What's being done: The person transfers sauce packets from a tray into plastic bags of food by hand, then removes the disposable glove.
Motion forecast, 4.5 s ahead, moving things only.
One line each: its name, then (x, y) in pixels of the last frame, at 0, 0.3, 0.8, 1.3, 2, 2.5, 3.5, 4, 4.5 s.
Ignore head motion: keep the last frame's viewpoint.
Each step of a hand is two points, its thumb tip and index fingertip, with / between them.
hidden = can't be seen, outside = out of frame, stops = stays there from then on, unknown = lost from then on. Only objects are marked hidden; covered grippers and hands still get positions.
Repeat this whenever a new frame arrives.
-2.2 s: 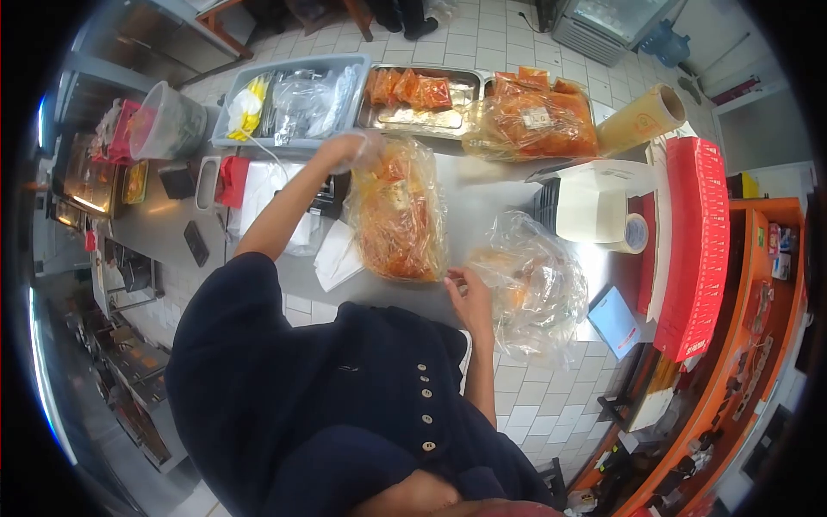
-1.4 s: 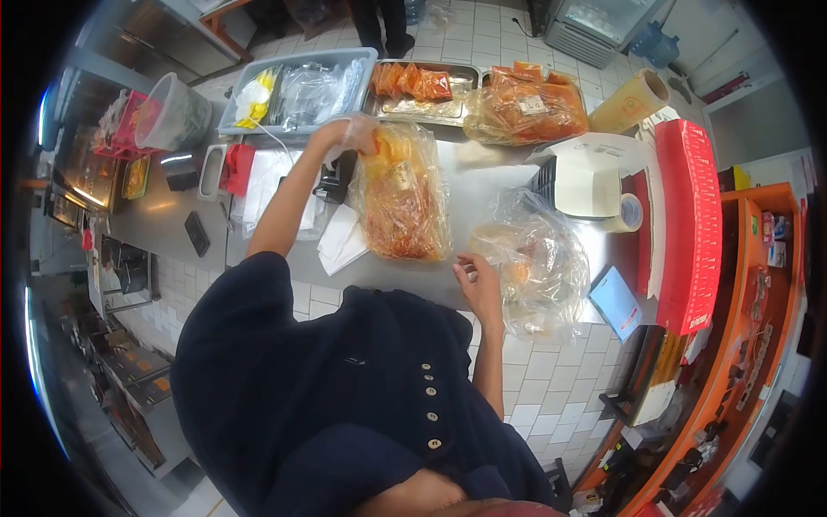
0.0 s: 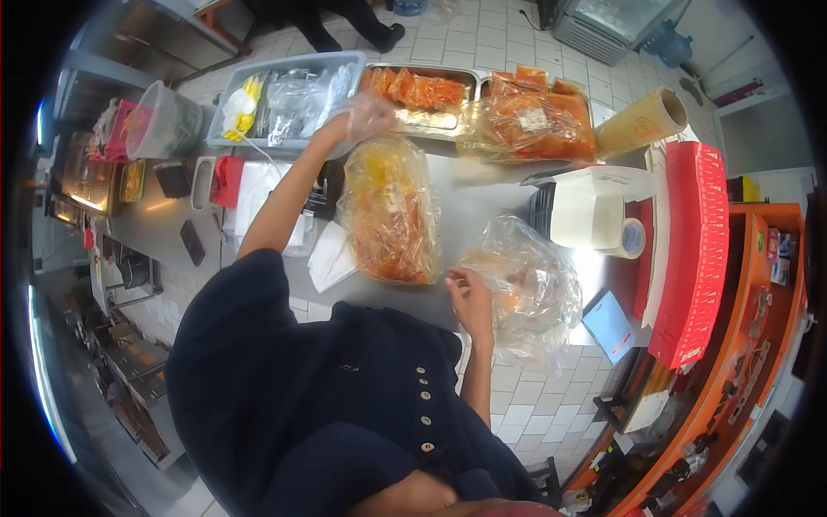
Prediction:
bunch of red sauce packets: hidden hidden hidden hidden (350, 128) (445, 89) stops
bunch of red sauce packets: hidden hidden hidden hidden hidden hidden hidden (374, 176) (362, 92)
left hand: (397, 124)/(388, 121) (379, 189)/(380, 178) (383, 195)/(387, 182) (386, 202)/(391, 190) (345, 120)/(353, 116) (437, 106)/(432, 90) (392, 215)/(391, 200) (382, 188)/(383, 179) (354, 96)/(352, 94)
right hand: (449, 282)/(453, 270) (436, 287)/(440, 275) (429, 301)/(436, 290) (445, 293)/(449, 290) (446, 292)/(449, 288) (449, 287)/(452, 283) (431, 296)/(442, 288) (439, 294)/(446, 288) (443, 291)/(447, 284)

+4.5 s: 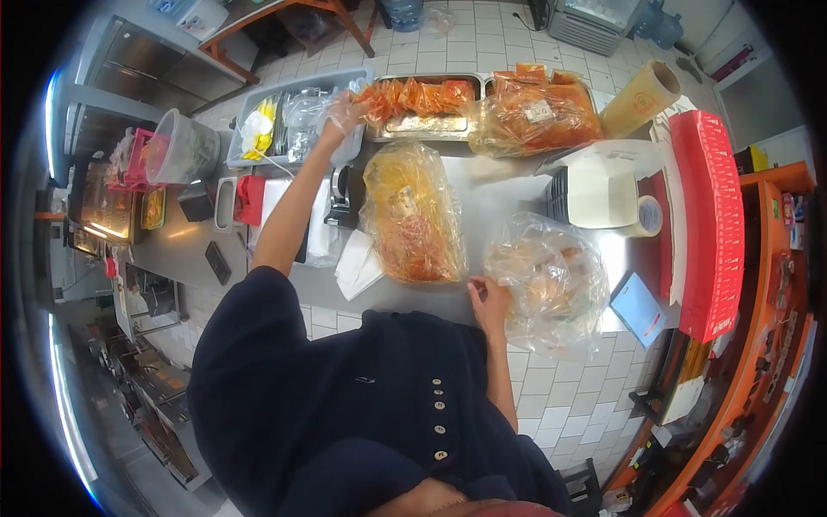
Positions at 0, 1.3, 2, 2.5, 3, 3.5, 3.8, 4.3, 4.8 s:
bunch of red sauce packets: (373, 102) (376, 125) (376, 125) (376, 125) (376, 125) (376, 125) hidden hidden hidden
bunch of red sauce packets: hidden hidden hidden hidden (384, 179) (379, 168) (368, 124) (399, 122) (392, 121)
left hand: (366, 107)/(364, 105) (387, 202)/(387, 197) (391, 202)/(396, 196) (390, 209)/(396, 203) (376, 184)/(372, 176) (366, 158)/(365, 157) (351, 105)/(352, 111) (395, 118)/(391, 111) (397, 123)/(400, 121)

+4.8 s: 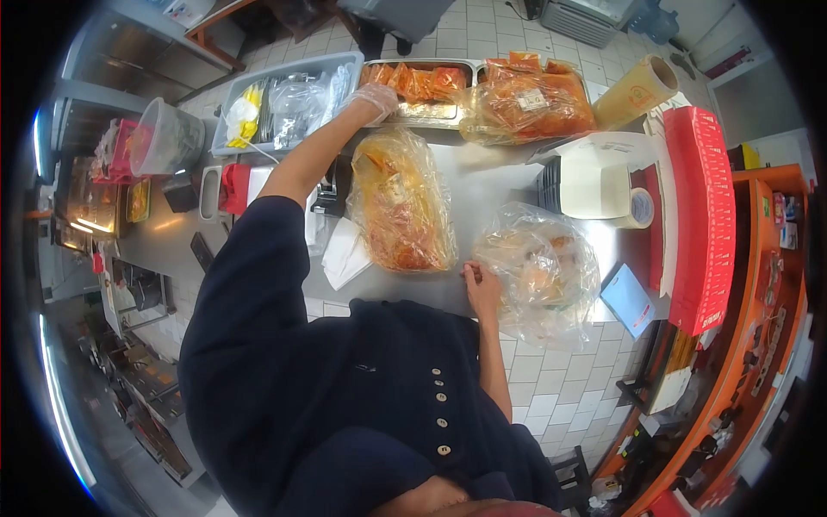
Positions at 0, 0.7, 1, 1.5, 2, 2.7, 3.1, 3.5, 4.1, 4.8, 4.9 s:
bunch of red sauce packets: hidden (371, 166) (370, 102) (403, 106) hidden hidden hidden hidden hidden hidden hidden
bunch of red sauce packets: hidden hidden hidden hidden hidden hidden hidden (369, 179) (376, 116) (421, 111) (418, 111)
left hand: (386, 109)/(389, 107) (368, 168)/(363, 159) (373, 95)/(375, 86) (402, 109)/(400, 103) (376, 169)/(378, 168) (383, 193)/(387, 186) (375, 193)/(375, 190) (367, 194)/(365, 190) (364, 103)/(368, 98) (430, 110)/(428, 102) (421, 114)/(420, 107)

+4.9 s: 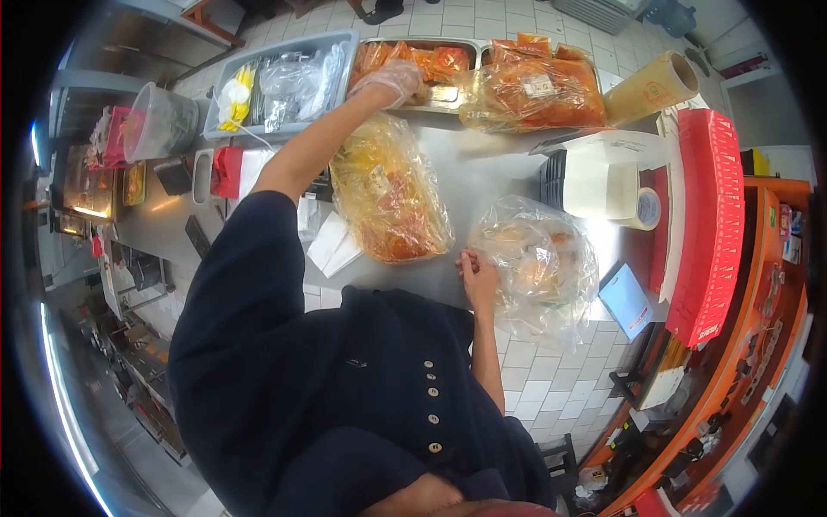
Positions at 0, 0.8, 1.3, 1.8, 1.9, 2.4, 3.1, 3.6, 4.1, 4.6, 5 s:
bunch of red sauce packets: hidden hidden hidden (363, 99) (391, 79) (410, 82) hidden hidden hidden hidden hidden
left hand: (418, 97)/(418, 89) (374, 183)/(373, 177) (372, 192)/(373, 190) (357, 109)/(364, 87) (391, 81)/(394, 57) (411, 90)/(403, 83) (372, 201)/(369, 198) (377, 213)/(375, 208) (389, 224)/(387, 218) (376, 209)/(375, 202) (354, 183)/(354, 168)
right hand: (464, 254)/(463, 252) (464, 254)/(463, 251) (465, 254)/(464, 251) (443, 277)/(449, 266) (436, 286)/(441, 273) (463, 356)/(458, 353) (465, 344)/(449, 348) (466, 347)/(452, 345) (464, 348)/(451, 345) (464, 349)/(453, 345) (463, 349)/(458, 344)

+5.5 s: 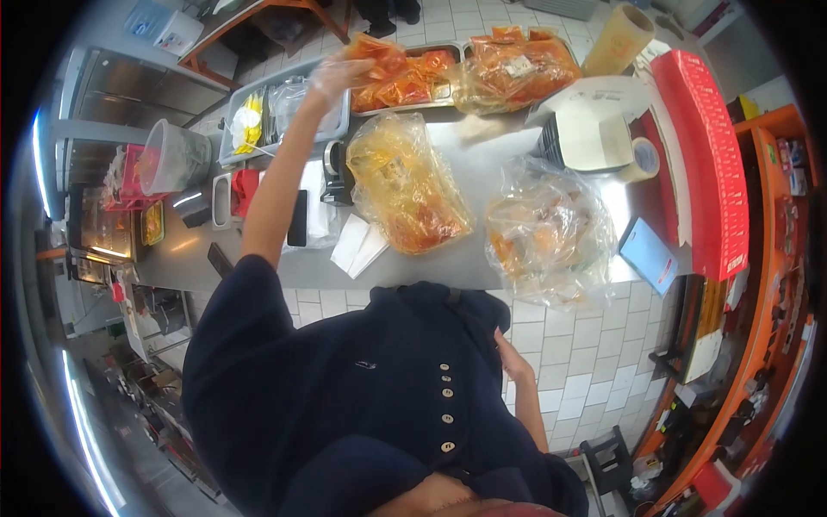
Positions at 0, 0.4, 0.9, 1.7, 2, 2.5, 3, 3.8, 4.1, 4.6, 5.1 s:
yellow-stained clear plastic bag: (407, 185) (407, 185) (407, 185) (407, 185) (407, 185) (410, 196) (371, 171) (361, 186) (371, 180) stops
bunch of red sauce packets: (376, 59) (422, 90) hidden hidden hidden hidden hidden hidden hidden hidden hidden
bunch of red sauce packets: hidden hidden hidden hidden hidden hidden (392, 177) (316, 221) (283, 216) (411, 88) (432, 84)
left hand: (373, 69)/(377, 59) (431, 87)/(421, 85) (384, 133)/(380, 133) (413, 228)/(415, 223) (412, 231)/(413, 226) (408, 218)/(407, 215) (366, 174)/(373, 175) (310, 219)/(314, 216) (266, 220)/(273, 205) (390, 97)/(394, 86) (432, 89)/(420, 85)
right hand: (497, 327)/(489, 333) (497, 324)/(487, 330) (498, 318)/(487, 328) (480, 293)/(484, 289) (481, 294)/(484, 289) (482, 293)/(485, 288) (481, 291)/(485, 286) (480, 288)/(482, 285) (481, 287)/(481, 284) stops

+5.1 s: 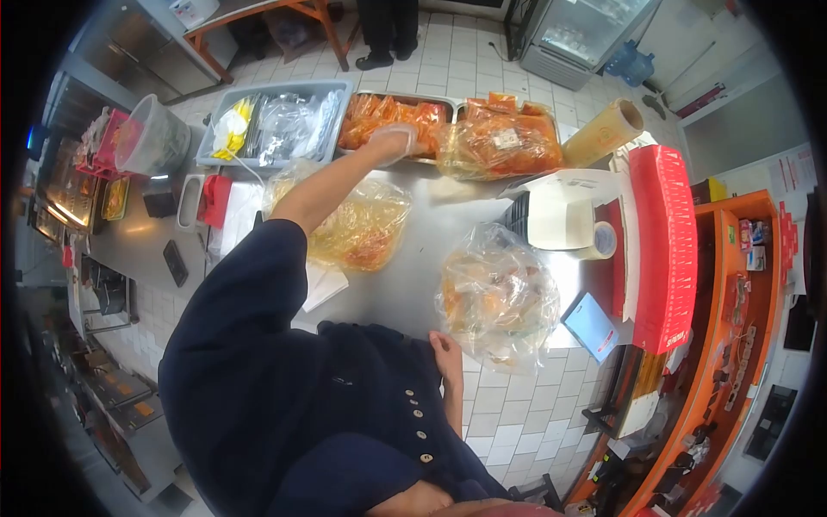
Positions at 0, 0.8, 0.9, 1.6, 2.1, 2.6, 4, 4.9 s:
yellow-stained clear plastic bag: (351, 222) (351, 222) (351, 222) (347, 228) (345, 225) (338, 256) (341, 269) (341, 269)
bunch of red sauce packets: (370, 249) (370, 249) (370, 249) (379, 254) (362, 240) (307, 281) (383, 120) (394, 134)
left hand: (421, 145)/(409, 137) (344, 254)/(343, 250) (354, 259)/(352, 257) (355, 251)/(352, 248) (342, 232)/(341, 229) (308, 264)/(304, 260) (390, 116)/(387, 111) (386, 139)/(381, 133)
right hand: (431, 334)/(430, 334) (409, 341)/(419, 330) (407, 341)/(416, 329) (405, 334)/(412, 321) (403, 332)/(410, 319) (408, 321)/(414, 307) (422, 316)/(429, 305) (418, 313)/(425, 304)

